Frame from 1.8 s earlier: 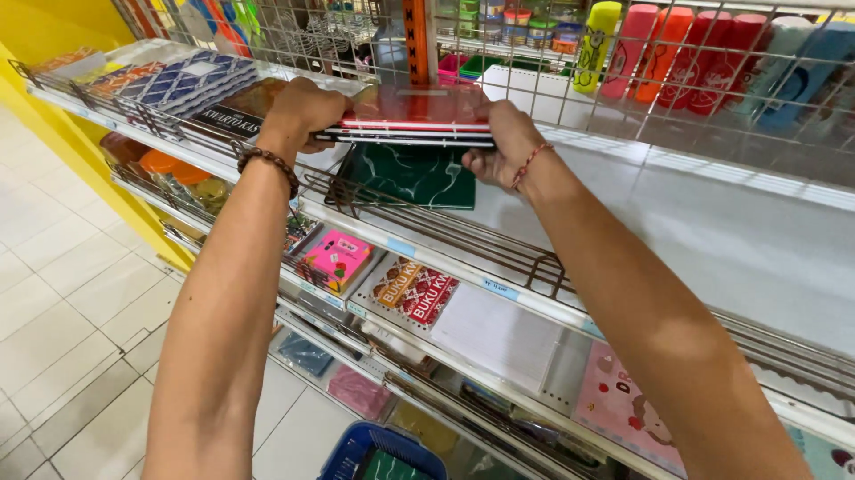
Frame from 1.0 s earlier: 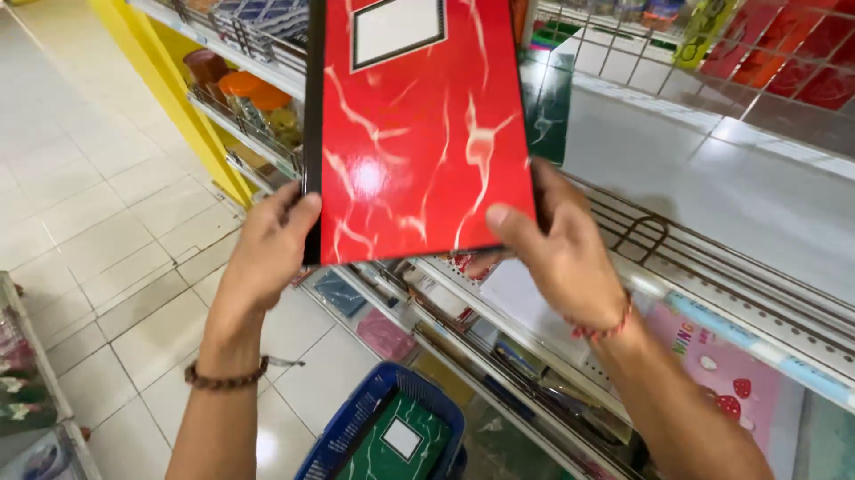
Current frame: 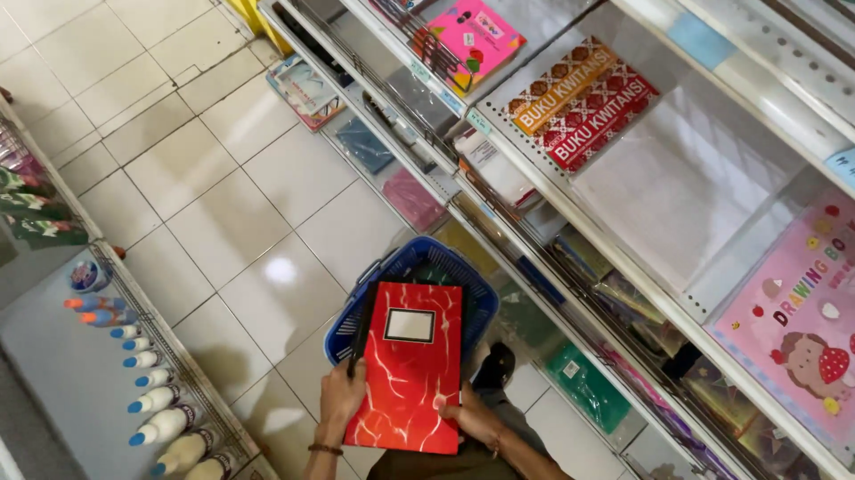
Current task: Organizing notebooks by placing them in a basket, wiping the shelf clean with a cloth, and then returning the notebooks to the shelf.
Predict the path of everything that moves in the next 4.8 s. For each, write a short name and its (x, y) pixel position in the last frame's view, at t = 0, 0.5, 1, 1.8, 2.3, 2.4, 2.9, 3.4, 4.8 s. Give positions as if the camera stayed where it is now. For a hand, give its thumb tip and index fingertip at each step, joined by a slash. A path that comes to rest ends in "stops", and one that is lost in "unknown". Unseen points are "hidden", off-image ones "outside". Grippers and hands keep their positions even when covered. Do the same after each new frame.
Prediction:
stack of notebooks with red marbled cover on top: (407, 365) (413, 335) (419, 327) (546, 338) stops
green marbled notebook: outside outside outside outside outside outside outside outside (402, 339)
left hand: (360, 358)/(358, 360) (386, 319)/(374, 318) (370, 331)/(364, 314) outside outside outside outside (455, 130)/(491, 14) (343, 351)/(335, 345)
right hand: (437, 404)/(444, 380) (423, 396)/(422, 379) (442, 399)/(438, 392) outside outside outside outside outside (467, 407)/(467, 403)

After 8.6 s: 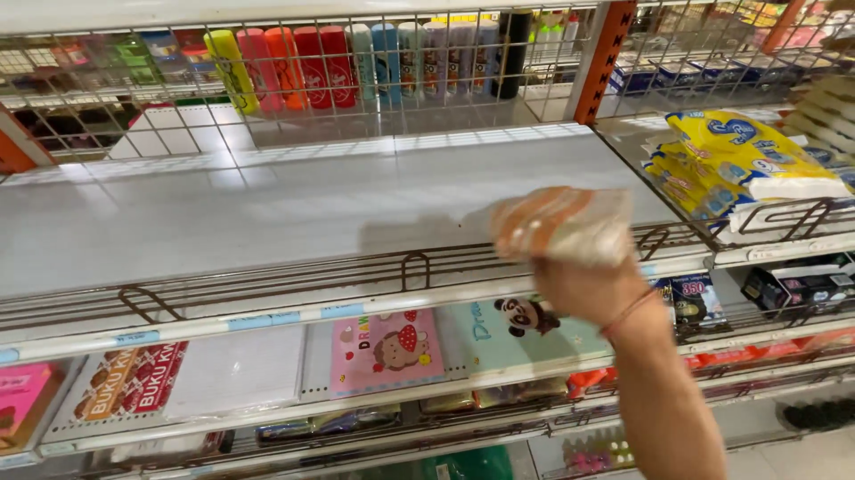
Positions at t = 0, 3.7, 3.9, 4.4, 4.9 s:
orange and white checked cloth: (564, 227) outside outside outside (259, 264)
right hand: (538, 228)/(525, 226) outside outside (34, 308)/(37, 296) (328, 244)/(290, 253)

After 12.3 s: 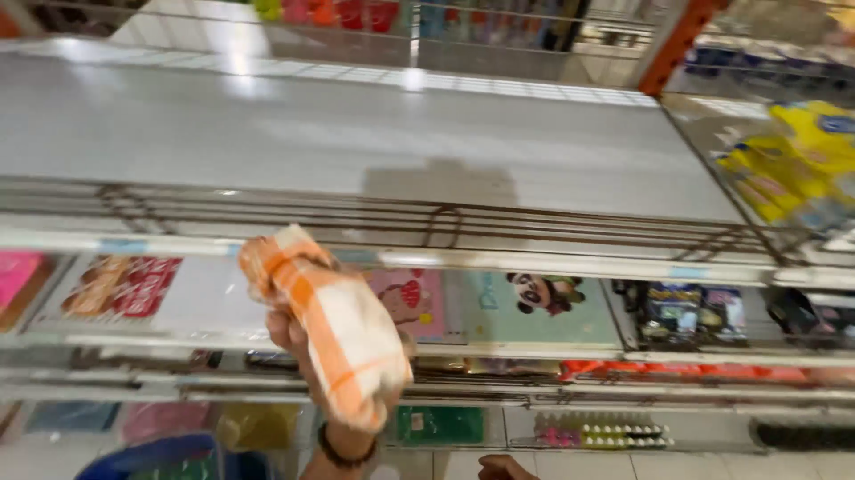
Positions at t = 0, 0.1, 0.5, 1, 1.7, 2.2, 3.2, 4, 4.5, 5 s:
orange and white checked cloth: (334, 324) (227, 271) outside outside (245, 443) outside outside outside outside hidden
left hand: (389, 336)/(346, 315) (288, 303)/(234, 290) outside outside (227, 450)/(231, 418) outside outside outside outside outside

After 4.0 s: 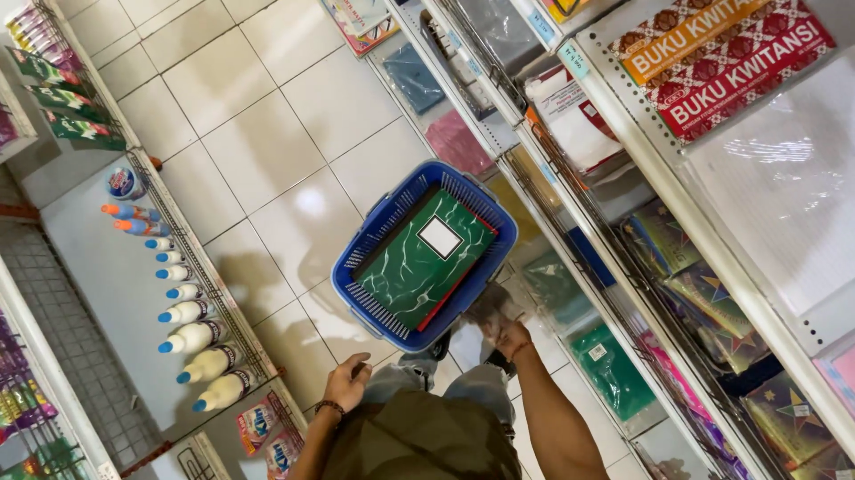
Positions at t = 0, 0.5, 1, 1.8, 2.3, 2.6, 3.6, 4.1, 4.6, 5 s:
green marbled notebook: (423, 260) (423, 260) (423, 260) (423, 260) (416, 261) (412, 255) (408, 253) (411, 246) (488, 218) hidden
left hand: (369, 366)/(368, 356) (362, 377)/(361, 367) (374, 386)/(372, 375) (407, 323)/(403, 312) (388, 276)/(374, 254) (383, 271)/(366, 243) (365, 249)/(357, 251) (334, 260)/(328, 248) (172, 355)/(174, 257) unknown
right hand: (501, 315)/(496, 304) (491, 312)/(489, 311) (506, 346)/(507, 351) (579, 396)/(570, 385) (464, 304)/(456, 297) (441, 298)/(436, 294) (458, 308)/(456, 299) (464, 338)/(468, 279) outside/(629, 290) unknown

